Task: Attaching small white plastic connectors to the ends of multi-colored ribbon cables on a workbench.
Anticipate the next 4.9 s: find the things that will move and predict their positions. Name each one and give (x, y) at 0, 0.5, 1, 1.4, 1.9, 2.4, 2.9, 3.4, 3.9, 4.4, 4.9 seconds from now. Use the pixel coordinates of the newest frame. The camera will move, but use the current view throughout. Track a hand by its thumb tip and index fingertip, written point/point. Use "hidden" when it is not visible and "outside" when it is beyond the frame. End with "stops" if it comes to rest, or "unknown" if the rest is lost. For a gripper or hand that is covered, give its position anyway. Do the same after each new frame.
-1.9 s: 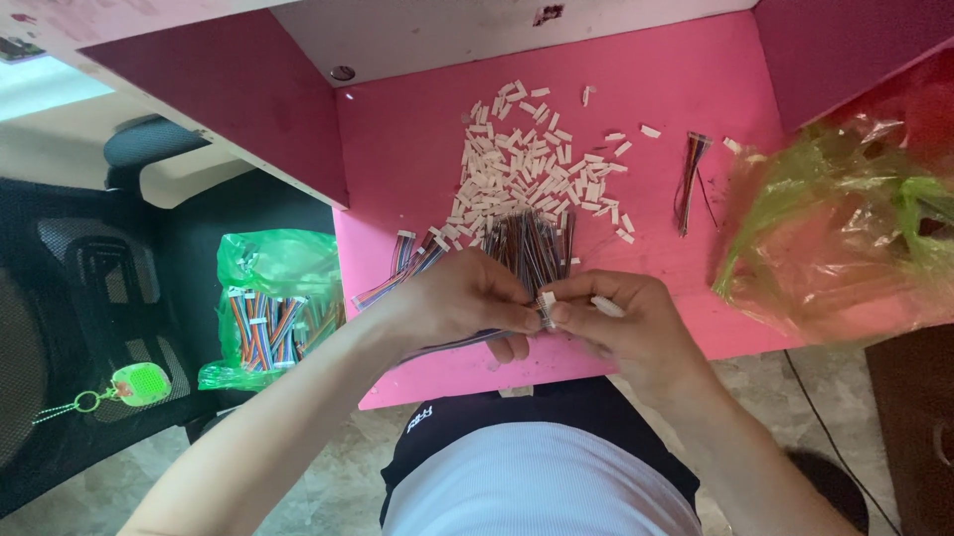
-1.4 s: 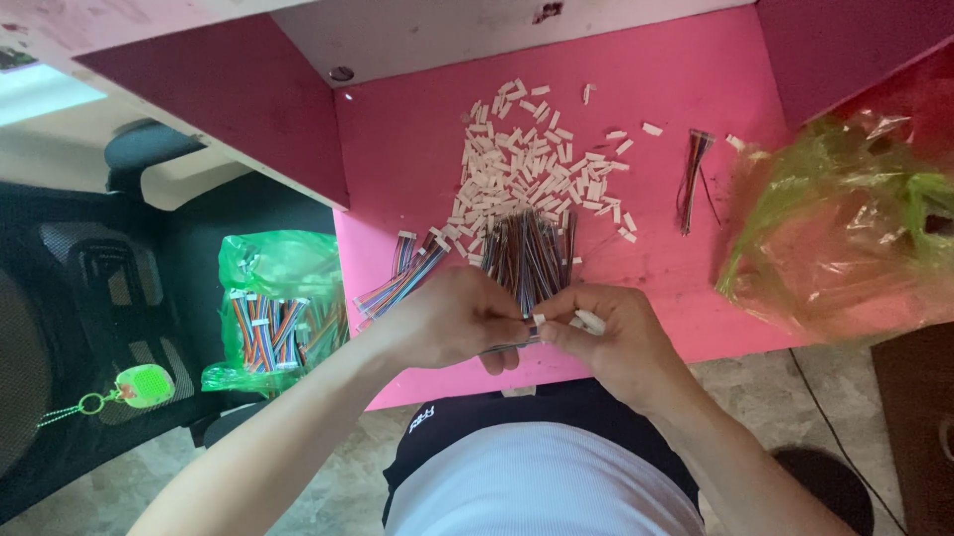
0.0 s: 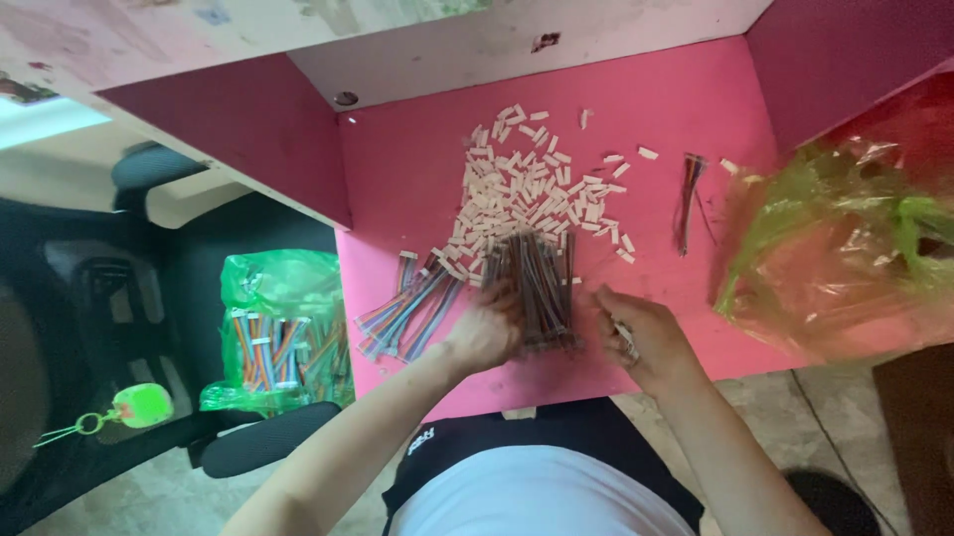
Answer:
multi-colored ribbon cable: hidden (524, 288) (512, 327) (507, 376) (503, 381) (478, 380) (475, 392) (477, 390) (460, 379) stops
handful of white plastic connectors: (626, 339) hidden hidden hidden hidden (585, 348) (598, 364) (595, 345) (606, 358) (612, 365) (616, 359)
left hand: (523, 353)/(517, 321) (542, 350)/(550, 341) (506, 272)/(526, 271) (557, 327)/(559, 337) (554, 329)/(562, 341) (527, 328)/(541, 337) (532, 354)/(546, 360) (540, 362)/(549, 369) (527, 368)/(526, 379) (531, 366)/(529, 378) (534, 362)/(530, 373)
right hand: (609, 289)/(596, 305) (552, 349)/(552, 364) (538, 378)/(540, 392) (588, 281)/(600, 343) (570, 292)/(549, 311) (588, 322)/(550, 294) (567, 339)/(552, 333) (570, 336)/(550, 333) (572, 355)/(551, 342) (574, 356)/(552, 342) (573, 354)/(559, 336)

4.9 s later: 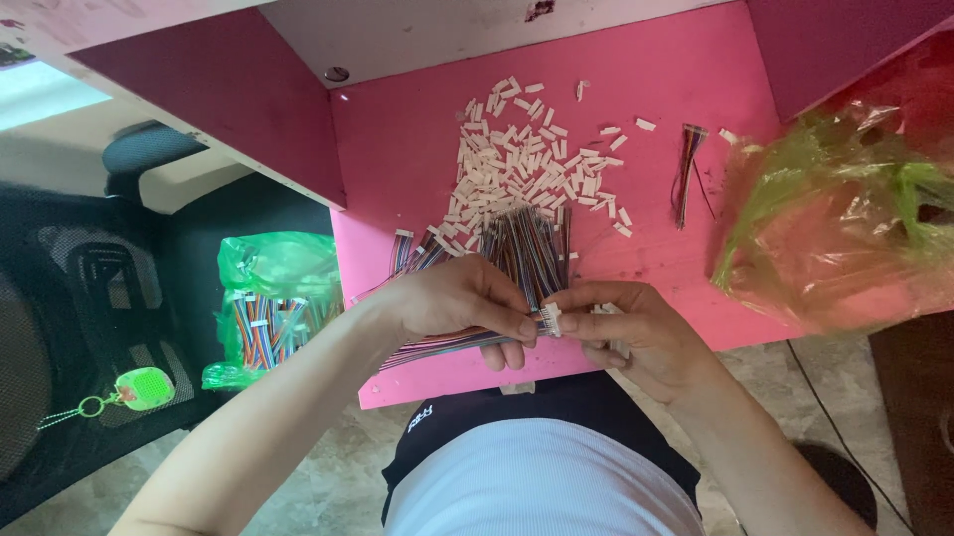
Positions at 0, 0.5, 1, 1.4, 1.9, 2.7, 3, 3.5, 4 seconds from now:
multi-colored ribbon cable: (456, 341) (459, 344) (456, 348) (479, 342) (508, 314) (428, 301) (432, 303) (432, 303) hidden
handful of white plastic connectors: (613, 328) (602, 318) (599, 323) (602, 319) (593, 314) (647, 306) (631, 316) (588, 328) (592, 345)
left hand: (531, 330)/(527, 342) (531, 333)/(524, 345) (528, 338)/(526, 349) (543, 331)/(536, 343) (537, 328)/(525, 342) (439, 261)/(425, 259) (527, 311)/(522, 280) (539, 310)/(534, 298) (511, 221)/(537, 222)
right hand: (570, 323)/(555, 306) (553, 328)/(548, 314) (554, 338)/(545, 323) (559, 325)/(550, 309) (551, 321)/(542, 308) (639, 248)/(617, 265) (621, 263)/(603, 277) (569, 305)/(561, 318) (550, 349)/(566, 370)

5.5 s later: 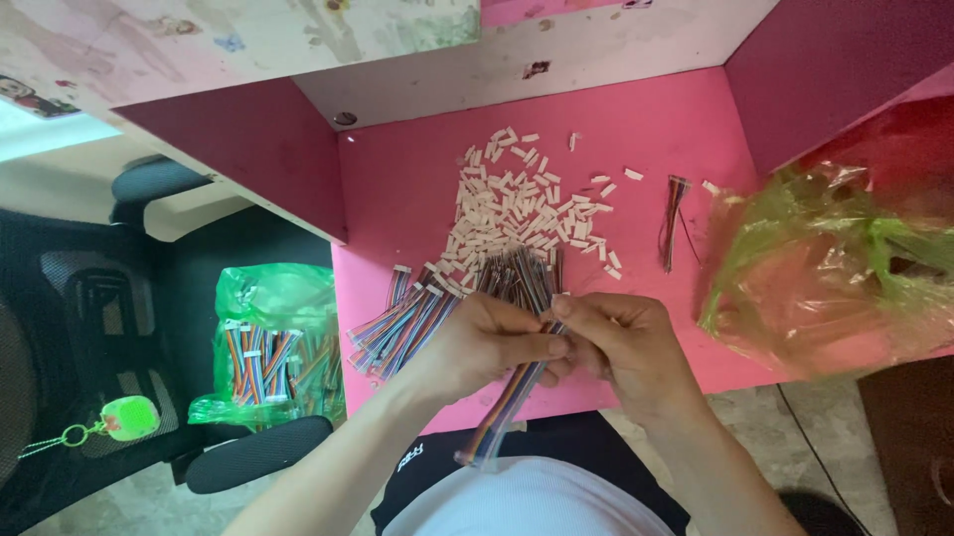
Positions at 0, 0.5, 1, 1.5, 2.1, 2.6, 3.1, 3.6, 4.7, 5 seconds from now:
multi-colored ribbon cable: (514, 387) (506, 390) (502, 394) (473, 407) (465, 401) (451, 390) (444, 387) (453, 386) (431, 336) (428, 334)
small white plastic connector: hidden hidden hidden hidden (542, 361) (541, 358) (539, 355) (530, 338) (457, 292) hidden
handful of white plastic connectors: hidden hidden hidden (587, 356) (591, 381) (590, 381) (598, 376) (583, 346) hidden hidden
left hand: (560, 348)/(566, 353) (546, 340)/(555, 347) (536, 335)/(551, 346) (528, 359)/(540, 367) (523, 372)/(533, 383) (522, 373)/(522, 388) (519, 370)/(519, 382) (520, 359)/(513, 376) (442, 296)/(446, 296) (509, 344)/(514, 315)
right hand: (569, 302)/(555, 324) (569, 294)/(573, 338) (558, 305)/(536, 318) (569, 332)/(545, 314) (559, 359)/(537, 354) (561, 353)/(541, 352) (555, 352)/(537, 348) (538, 348)/(531, 338) (584, 311)/(576, 317) (562, 356)/(569, 358)

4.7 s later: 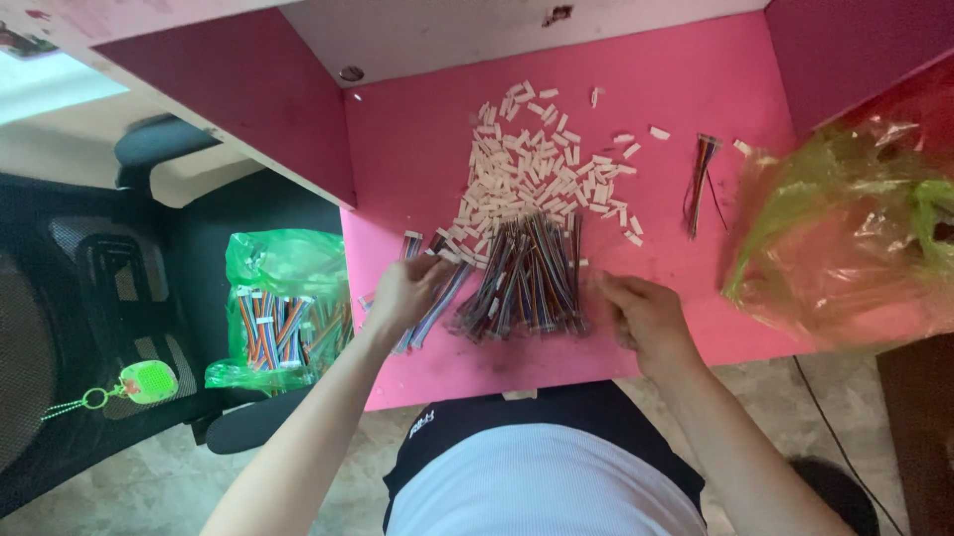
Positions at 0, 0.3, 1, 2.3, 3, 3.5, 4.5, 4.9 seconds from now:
multi-colored ribbon cable: hidden hidden (554, 292) (555, 285) (536, 358) (520, 356) (500, 339) (498, 364)
handful of white plastic connectors: hidden hidden (625, 369) (619, 354) hidden hidden (593, 299) (585, 310)
left hand: (450, 263)/(454, 263) (518, 312)/(523, 283) (555, 331)/(566, 344) (566, 311)/(578, 314) (584, 309)/(591, 316) (571, 303)/(577, 309) (534, 284)/(547, 292) (544, 326)/(558, 333)
right hand: (597, 278)/(588, 285) (572, 326)/(579, 327) (598, 334)/(589, 347) (578, 350)/(578, 364) (601, 271)/(577, 284) (579, 264)/(563, 282) (599, 251)/(556, 244) (570, 299)/(546, 276)

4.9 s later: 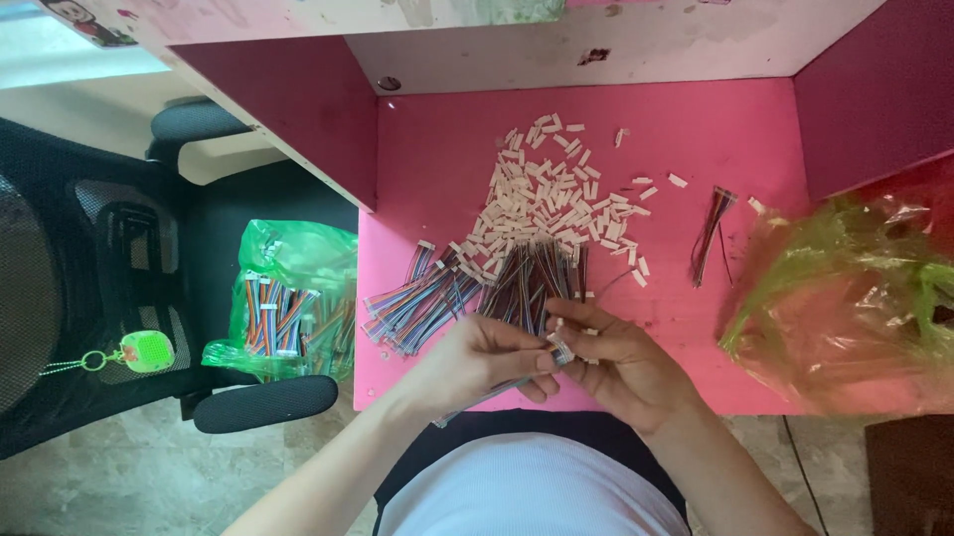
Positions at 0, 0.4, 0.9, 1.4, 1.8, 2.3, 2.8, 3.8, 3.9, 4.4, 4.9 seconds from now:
multi-colored ribbon cable: (496, 389) (493, 397) (483, 400) (479, 388) (476, 381) (472, 376) (470, 365) (472, 369) (472, 367) (477, 367) (498, 364)
small white plastic connector: hidden hidden (557, 366) (562, 358) (561, 354) (561, 348) (560, 344) (564, 349) (564, 347) (560, 341) (555, 355)
handful of white plastic connectors: (587, 347) (589, 370) (595, 383) (598, 376) (597, 374) (604, 372) (607, 370) (610, 373) (610, 375) (611, 345) (603, 354)
left hand: (547, 358)/(558, 366) (537, 365)/(550, 370) (540, 380)/(548, 390) (539, 370)/(542, 385) (539, 366)/(537, 378) (541, 362)/(538, 376) (539, 354)/(534, 367) (543, 359)/(536, 373) (544, 356)/(537, 371) (547, 356)/(537, 371) (534, 362)/(527, 381)
right hand: (574, 334)/(553, 307) (573, 344)/(549, 337) (569, 360)/(550, 354) (581, 355)/(559, 345) (581, 354)/(557, 345) (582, 347)/(560, 335) (580, 345)/(559, 331) (582, 348)/(561, 337) (582, 347)/(560, 335) (571, 351)/(558, 337) (562, 356)/(554, 346)

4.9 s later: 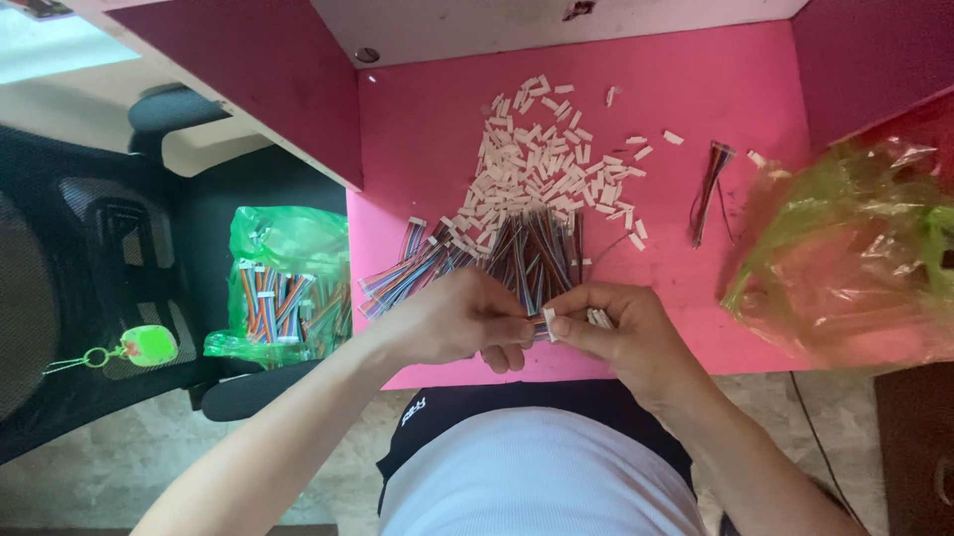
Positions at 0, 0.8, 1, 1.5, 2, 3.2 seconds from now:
multi-colored ribbon cable: (492, 335) (512, 311) (517, 308) (477, 301) (480, 305) (428, 290)
small white plastic connector: (550, 323) (551, 304) (556, 297) (569, 291) (570, 297) hidden
left hand: (528, 330)/(522, 350) (543, 321)/(531, 342) (549, 312)/(541, 331) (537, 315)/(537, 302) (541, 322)/(541, 309) (517, 317)/(515, 324)
right hand: (557, 324)/(549, 314) (554, 316)/(547, 307) (560, 308)/(555, 300) (580, 287)/(569, 279) (580, 290)/(566, 286) (527, 312)/(544, 307)

